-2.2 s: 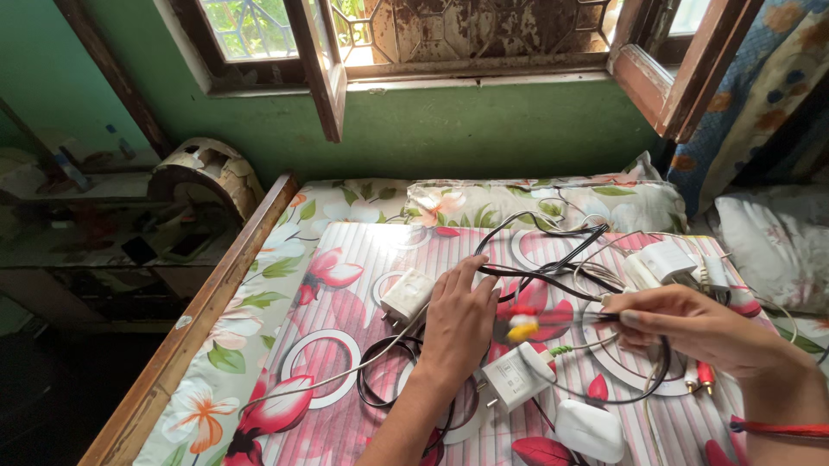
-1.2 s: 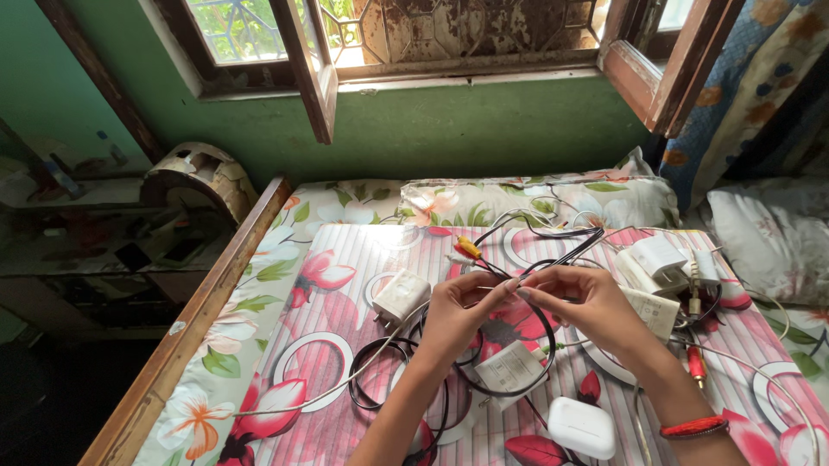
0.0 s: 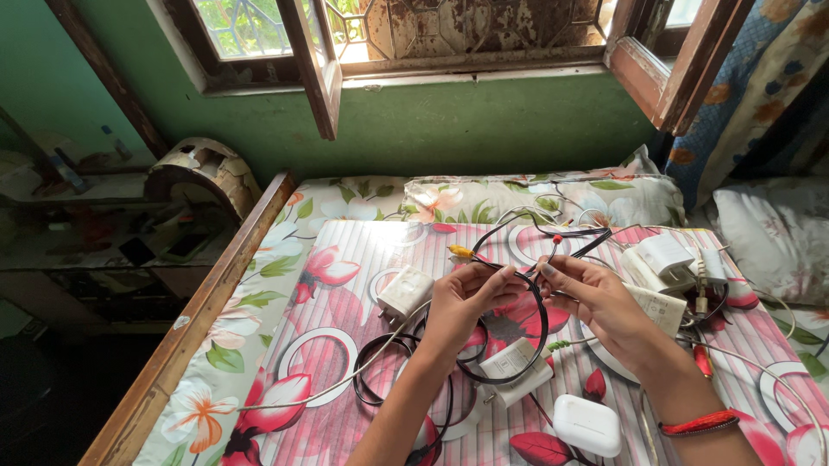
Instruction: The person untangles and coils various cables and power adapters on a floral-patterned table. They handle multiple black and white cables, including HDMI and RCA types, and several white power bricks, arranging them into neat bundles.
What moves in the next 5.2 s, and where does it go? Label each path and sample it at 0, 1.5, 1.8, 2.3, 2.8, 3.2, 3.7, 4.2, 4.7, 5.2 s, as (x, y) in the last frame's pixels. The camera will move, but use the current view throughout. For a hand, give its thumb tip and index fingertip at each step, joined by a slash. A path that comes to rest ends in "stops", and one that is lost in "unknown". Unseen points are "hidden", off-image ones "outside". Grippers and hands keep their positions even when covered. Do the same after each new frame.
left hand: (504, 273)/(512, 277) (503, 277)/(512, 272) (512, 281)/(520, 273) (495, 270)/(499, 263) (503, 271)/(514, 261) (495, 271)/(478, 239) (503, 275)/(448, 227) (502, 275)/(501, 269) (498, 271)/(503, 273) (508, 278)/(505, 290)
right hand: (551, 271)/(533, 267) (539, 279)/(527, 271) (542, 276)/(531, 266) (530, 289)/(513, 276) (534, 284)/(518, 271) (541, 282)/(531, 267) (555, 270)/(553, 257) (535, 283)/(523, 267) (539, 282)/(518, 268) (532, 288)/(520, 272)

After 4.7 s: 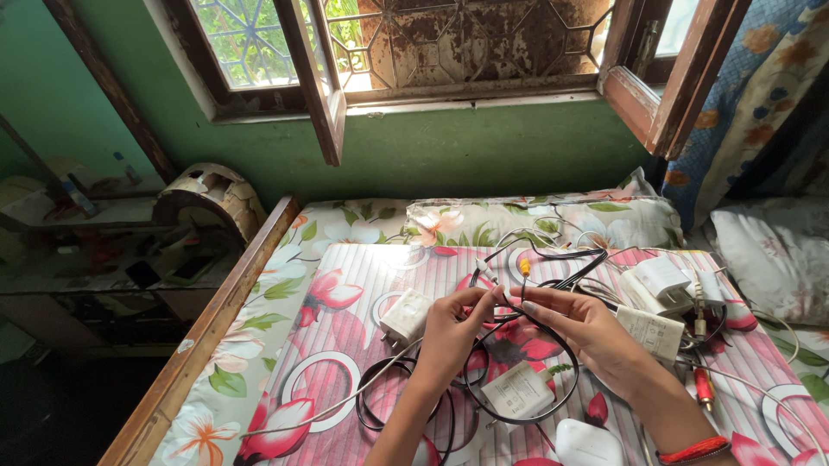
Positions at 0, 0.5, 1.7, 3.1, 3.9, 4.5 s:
left hand: (497, 296)/(502, 298) (506, 303)/(504, 315) (498, 298)/(502, 300) (505, 304)/(505, 311) (481, 291)/(481, 286) (479, 288)/(474, 287)
right hand: (537, 307)/(517, 293) (530, 313)/(519, 296) (529, 306)/(512, 286) (543, 301)/(530, 289) (541, 318)/(524, 306) (540, 318)/(526, 326)

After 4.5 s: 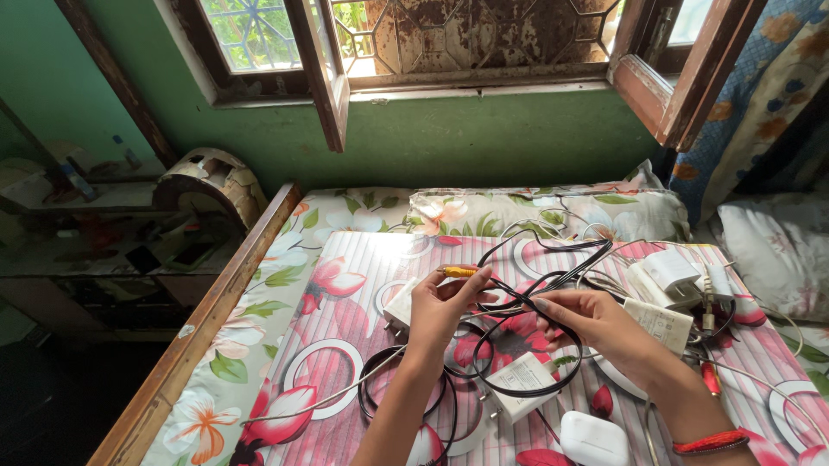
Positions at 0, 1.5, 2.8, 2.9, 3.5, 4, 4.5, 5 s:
left hand: (484, 273)/(479, 273) (505, 297)/(497, 286) (516, 311)/(525, 292) (519, 309)/(524, 293) (506, 289)/(507, 286) (499, 284)/(505, 278) (502, 285)/(507, 280) (491, 280)/(499, 271)
right hand: (545, 305)/(531, 313) (532, 299)/(521, 295) (547, 293)/(531, 291) (546, 293)/(530, 293) (539, 299)/(526, 284) (535, 302)/(521, 291) (529, 309)/(520, 288) (541, 297)/(531, 283)

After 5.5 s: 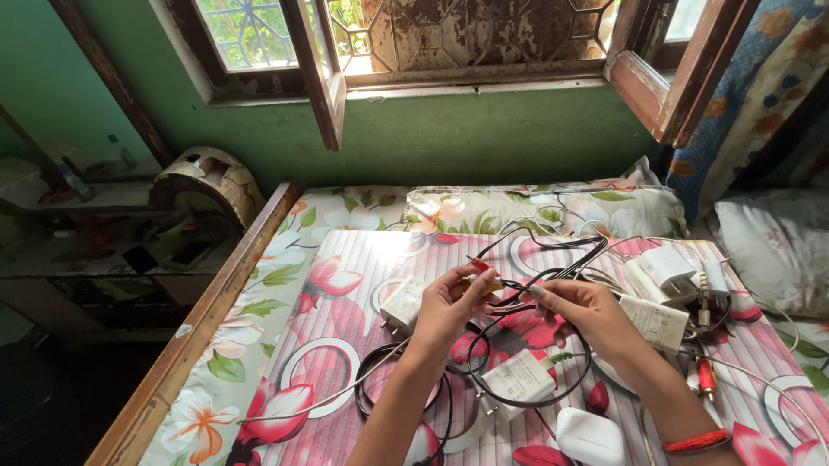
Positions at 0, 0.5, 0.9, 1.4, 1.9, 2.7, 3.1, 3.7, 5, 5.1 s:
black RCA cable with red, yellow and white plugs: (525, 298) (528, 293) (528, 290) (530, 287) (528, 293) (483, 302) (481, 303) (481, 301) (482, 296) (484, 294)
left hand: (487, 277)/(491, 273) (470, 265)/(473, 266) (461, 263)/(463, 264) (465, 262)/(460, 255) (518, 294)/(497, 276) (394, 244)/(411, 237) (377, 243)/(389, 240) (431, 247)/(450, 247) (432, 245)/(446, 253) (448, 253)/(465, 255)
right hand: (539, 292)/(525, 301) (547, 295)/(537, 303) (550, 289)/(536, 298) (552, 286)/(539, 291) (548, 289)/(534, 297) (573, 283)/(566, 270) (563, 292)/(558, 282) (516, 311)/(503, 303) (491, 362)/(480, 316) (489, 364)/(479, 320)

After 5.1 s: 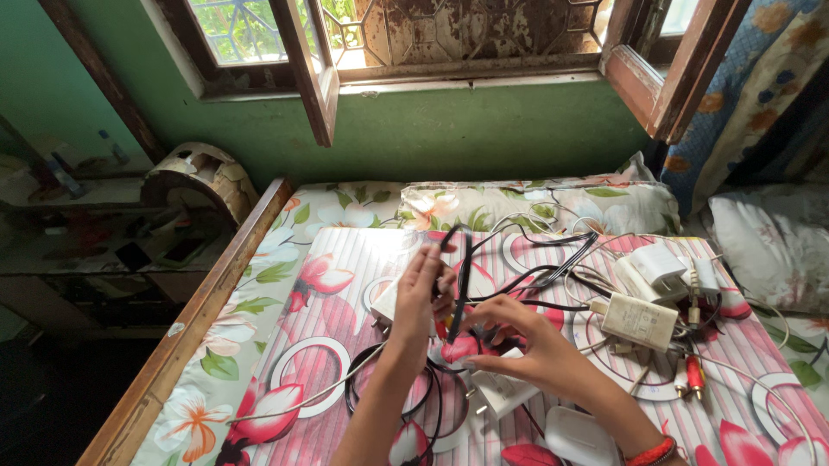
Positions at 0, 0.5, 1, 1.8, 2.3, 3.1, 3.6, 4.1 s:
black RCA cable with red, yellow and white plugs: (469, 295) (480, 293) (492, 283) (492, 290) (485, 271) (463, 294) (461, 296) (492, 295)
left hand: (432, 253)/(451, 256) (454, 264)/(469, 259) (421, 267)/(434, 263) (413, 259)/(421, 254) (404, 249)/(420, 244) (340, 255)/(356, 233) (411, 251)/(410, 221) (485, 286)/(481, 273)
right hand: (473, 366)/(464, 322) (477, 362)/(468, 351) (508, 308)/(492, 311) (530, 289)/(508, 277) (515, 304)/(502, 286) (493, 321)/(491, 300) (503, 318)/(491, 298) (515, 298)/(507, 285)

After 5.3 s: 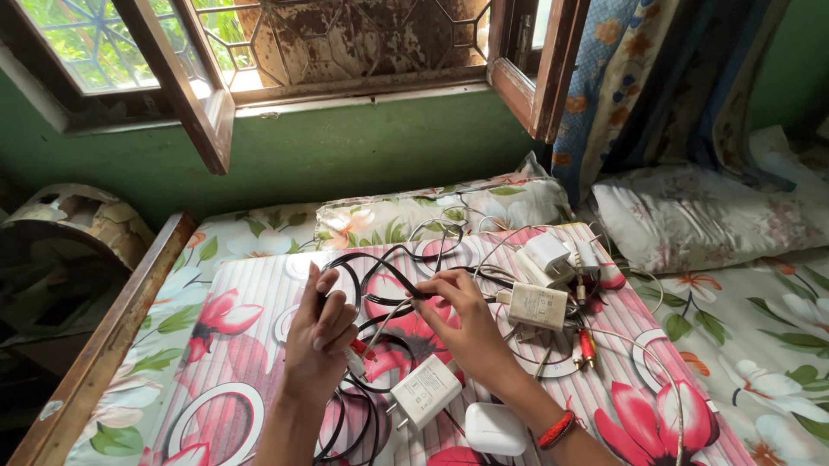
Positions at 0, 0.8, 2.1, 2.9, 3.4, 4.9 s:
black RCA cable with red, yellow and white plugs: (389, 282) (390, 296) (377, 300) (365, 315) (388, 318) (405, 330)
left hand: (306, 273)/(325, 288) (333, 271)/(366, 281) (306, 271)/(344, 246) (320, 272)/(361, 261) (355, 287)/(384, 307) (398, 318)/(398, 346)
right hand: (417, 308)/(417, 290) (420, 306)/(417, 290) (436, 293)/(429, 282) (412, 338)/(393, 309) (436, 291)/(433, 269) (430, 297)/(426, 293)

